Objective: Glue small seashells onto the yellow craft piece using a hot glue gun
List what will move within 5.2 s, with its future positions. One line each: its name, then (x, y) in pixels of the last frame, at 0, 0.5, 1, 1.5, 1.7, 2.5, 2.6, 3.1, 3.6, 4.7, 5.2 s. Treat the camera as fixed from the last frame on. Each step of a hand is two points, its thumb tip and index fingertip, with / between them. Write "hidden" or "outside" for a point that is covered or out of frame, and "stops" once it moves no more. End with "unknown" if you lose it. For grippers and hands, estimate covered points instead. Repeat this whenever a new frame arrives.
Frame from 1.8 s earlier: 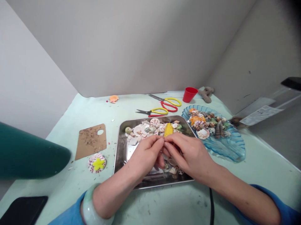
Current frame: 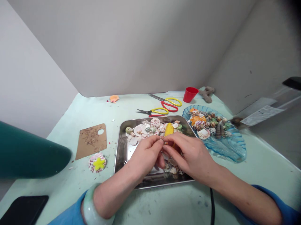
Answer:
left hand: (165, 141)/(167, 148) (166, 142)/(167, 149) (166, 142)/(168, 149) (164, 142)/(167, 150) (165, 142)/(167, 149) (166, 143)/(168, 149) (166, 142)/(168, 149) (166, 142)/(168, 150) (166, 142)/(168, 149) (167, 141)/(168, 145) (166, 139)/(166, 141)

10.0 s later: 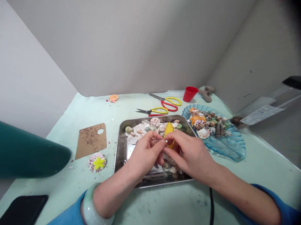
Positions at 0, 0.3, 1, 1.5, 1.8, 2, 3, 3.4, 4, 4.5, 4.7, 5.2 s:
right hand: (167, 147)/(166, 144) (167, 148)/(167, 143) (168, 148)/(167, 144) (168, 148)/(168, 145) (168, 147)/(167, 144) (168, 147)/(167, 145) (167, 148)/(166, 144) (166, 148)/(166, 144) (165, 150)/(166, 143) (168, 147)/(164, 140) stops

